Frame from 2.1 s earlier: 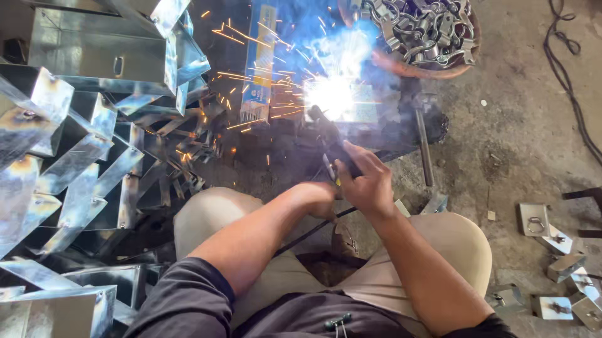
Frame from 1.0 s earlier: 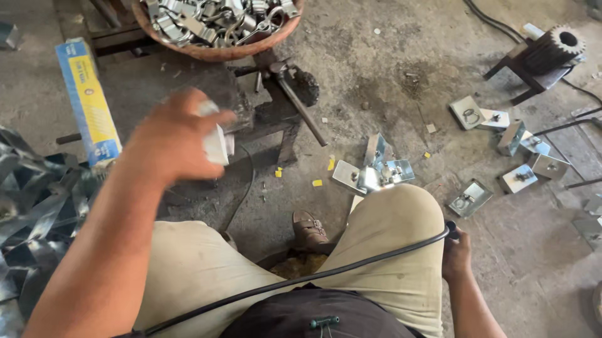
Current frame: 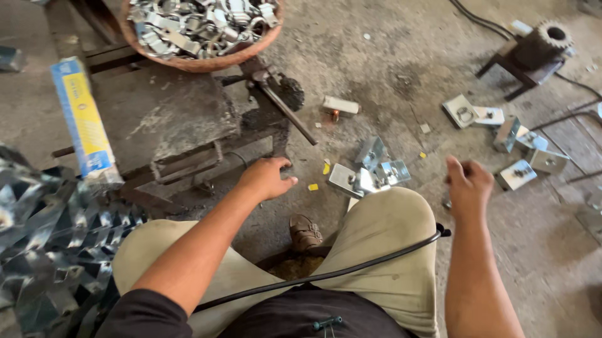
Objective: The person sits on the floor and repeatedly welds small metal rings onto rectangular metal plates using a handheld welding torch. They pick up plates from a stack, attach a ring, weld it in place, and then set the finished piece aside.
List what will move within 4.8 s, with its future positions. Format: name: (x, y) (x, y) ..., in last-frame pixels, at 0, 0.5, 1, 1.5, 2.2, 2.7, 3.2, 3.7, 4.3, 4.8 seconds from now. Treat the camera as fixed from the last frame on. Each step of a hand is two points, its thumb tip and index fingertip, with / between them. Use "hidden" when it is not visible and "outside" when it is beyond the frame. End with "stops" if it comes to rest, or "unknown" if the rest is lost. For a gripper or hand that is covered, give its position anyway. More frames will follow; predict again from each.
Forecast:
steel hammer: (280, 103) (280, 103) (280, 103) (280, 103) (280, 103) (280, 103) (280, 103) (280, 103) (272, 110) (236, 136)
rectangular metal tray plate: hidden outside outside (68, 175) (192, 184) (155, 157) (155, 157) (190, 189) (197, 181) (203, 176)
metal ring with clip: hidden hidden hidden hidden hidden hidden (204, 69) (167, 160) (167, 164) (175, 161)
left hand: (295, 182)/(286, 164) (99, 181)/(77, 162) outside outside (179, 129)/(171, 137) (223, 57)/(207, 47) (201, 64)/(203, 64) (158, 143)/(158, 143) (161, 147)/(158, 144) (168, 145)/(166, 143)
right hand: (450, 160)/(451, 172) (258, 337)/(251, 330) outside (242, 155)/(246, 147) (225, 177)/(231, 166) (219, 181)/(225, 170) (238, 148)/(246, 133) (248, 154)/(255, 128) (283, 143)/(292, 143) (247, 189)/(250, 173)

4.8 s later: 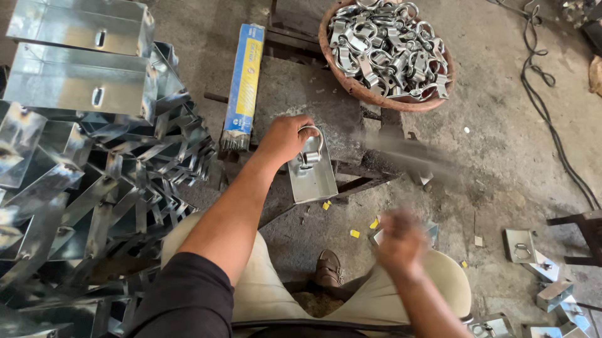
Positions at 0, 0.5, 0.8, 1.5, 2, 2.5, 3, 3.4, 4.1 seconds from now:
black welding electrode holder: hidden hidden hidden hidden hidden (459, 282) (421, 191) (360, 176) (346, 167)
steel hammer: (409, 169) (506, 233) (344, 190) (396, 155) (390, 166) stops
rectangular metal tray plate: (311, 169) (312, 166) (310, 165) (310, 130) (303, 127) stops
left hand: (315, 133)/(312, 129) (301, 134)/(299, 123) (300, 134)/(296, 125) (308, 180)/(307, 162) (306, 118)/(305, 117) (308, 118)/(307, 113) (304, 118)/(304, 114) stops
right hand: (374, 209)/(382, 199) (415, 233)/(418, 222) (353, 223)/(361, 206) (393, 188)/(401, 176) (472, 256)/(482, 250) (467, 278)/(467, 275) (434, 179)/(432, 179) (335, 183)/(355, 174) (324, 178)/(344, 166)

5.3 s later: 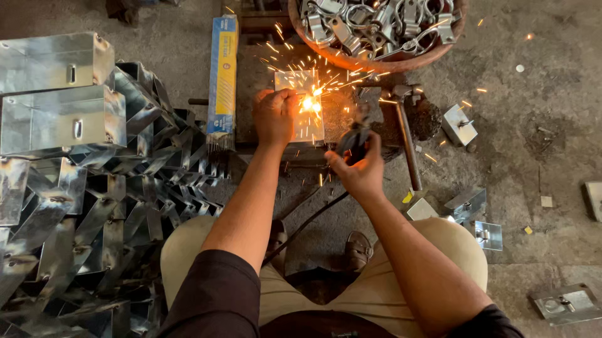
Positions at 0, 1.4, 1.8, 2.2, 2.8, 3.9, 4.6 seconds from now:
black welding electrode holder: (354, 143) (433, 149) (427, 151) (403, 157) (381, 167) (380, 163) (396, 163)
rectangular metal tray plate: (301, 107) (298, 139) (308, 120) (322, 136) (323, 130) (320, 124) (326, 124)
metal ring with clip: hidden (289, 139) (300, 128) hidden hidden hidden hidden
left hand: (288, 103)/(290, 94) (256, 157)/(300, 149) (269, 150)/(313, 142) (282, 159)/(278, 105) (277, 158)/(275, 117) (280, 152)/(276, 103) (290, 146)/(285, 101)
right hand: (327, 154)/(355, 136) (422, 155)/(439, 135) (422, 162)/(437, 138) (397, 169)/(410, 143) (372, 184)/(387, 153) (371, 177)/(383, 149) (398, 166)/(405, 133)

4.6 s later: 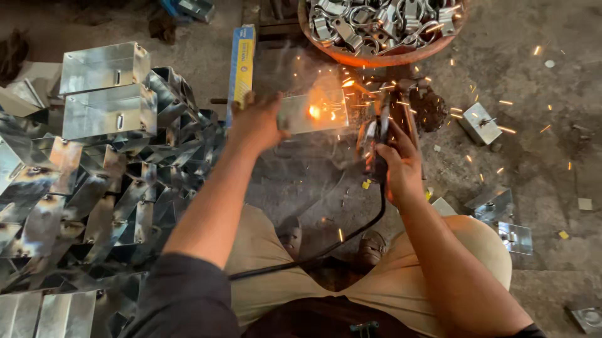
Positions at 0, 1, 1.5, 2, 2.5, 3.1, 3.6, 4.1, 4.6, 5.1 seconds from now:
black welding electrode holder: (379, 146) (275, 168) (267, 167) (268, 163) (271, 160) (481, 185) (558, 306) (567, 320) (525, 276) (525, 276)
rectangular metal tray plate: (313, 112) (290, 120) (290, 120) (290, 120) (290, 120) (313, 122) (318, 117) (464, 200) (448, 159) (448, 159)
left hand: (285, 136)/(280, 95) (343, 205)/(349, 192) (346, 204)/(354, 189) (349, 205)/(357, 187) (349, 207)/(357, 187) (296, 152)/(273, 95) (308, 148)/(316, 98) (456, 213)/(478, 169) (417, 134)/(402, 99) (155, 76)/(134, 66)
right hand: (380, 147)/(387, 117) (293, 187)/(290, 163) (289, 186)/(286, 162) (293, 182)/(291, 157) (296, 176)/(295, 153) (574, 191)/(511, 178) (570, 307)/(539, 299) (577, 311)/(567, 314) outside (409, 157)/(413, 155)

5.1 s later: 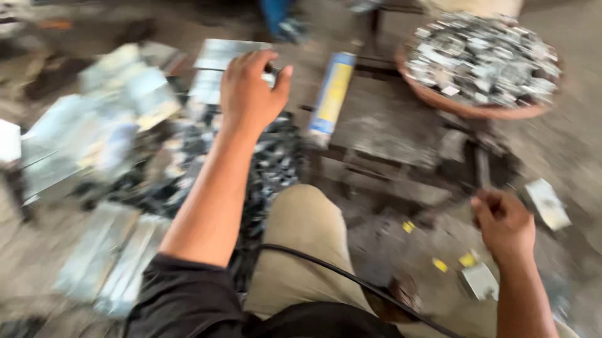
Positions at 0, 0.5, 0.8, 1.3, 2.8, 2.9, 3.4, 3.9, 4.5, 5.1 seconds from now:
steel hammer: (483, 167) (483, 167) (483, 167) (483, 167) (483, 167) (483, 167) (483, 167) (483, 167) (484, 156) (400, 199)
rectangular metal tray plate: (209, 87) (209, 81) (313, 113) (368, 144) (373, 169) (373, 169) (373, 169) (373, 169) (374, 177) (378, 173)
metal ring with clip: hidden hidden hidden hidden (450, 91) (452, 89) (419, 194) (389, 148) (378, 152) (380, 145)
left hand: (287, 70)/(274, 57) (244, 103)/(239, 97) (284, 91)/(286, 99) (326, 155)/(340, 149) (440, 98)/(440, 88) (454, 97)/(448, 84) (430, 156)/(422, 173) (388, 133)/(388, 136) (384, 137)/(383, 133) (381, 130)/(384, 123)
right hand: (475, 202)/(478, 200) (417, 203)/(422, 193) (417, 205)/(421, 196) (413, 199)/(417, 189) (402, 186)/(408, 176) (413, 181)/(426, 170) (416, 201)/(414, 188) (438, 188)/(456, 173) (478, 198)/(498, 183) (412, 239)/(422, 216)

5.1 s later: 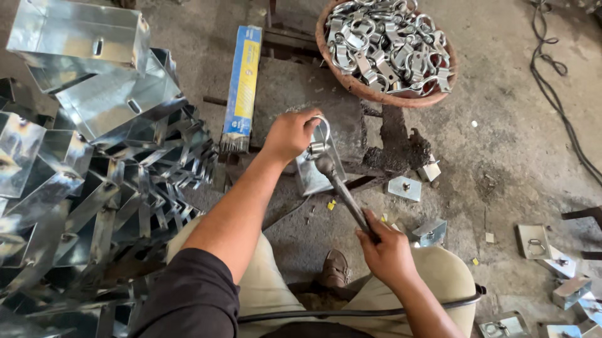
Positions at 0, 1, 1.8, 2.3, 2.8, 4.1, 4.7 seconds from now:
black welding electrode holder: (480, 291) (480, 291) (480, 291) (454, 297) (523, 196) (370, 156) (362, 157)
steel hammer: (343, 192) (402, 155) (398, 157) stops
rectangular metal tray plate: (318, 165) (313, 157) (313, 126) (309, 121) (308, 121) (307, 116) (307, 116)
metal ring with clip: (319, 136) (310, 147) hidden hidden hidden hidden hidden
left hand: (319, 120)/(321, 111) (306, 129)/(303, 110) (301, 182)/(298, 165) (306, 109)/(309, 105) (306, 111)/(307, 105) (303, 107)/(303, 103) (304, 105)/(304, 102)
right hand: (358, 231)/(364, 206) (402, 193)/(414, 181) (403, 178)/(415, 165) (451, 267)/(439, 278) (515, 208)/(524, 190) (349, 173)/(364, 154) (342, 176)/(361, 156)

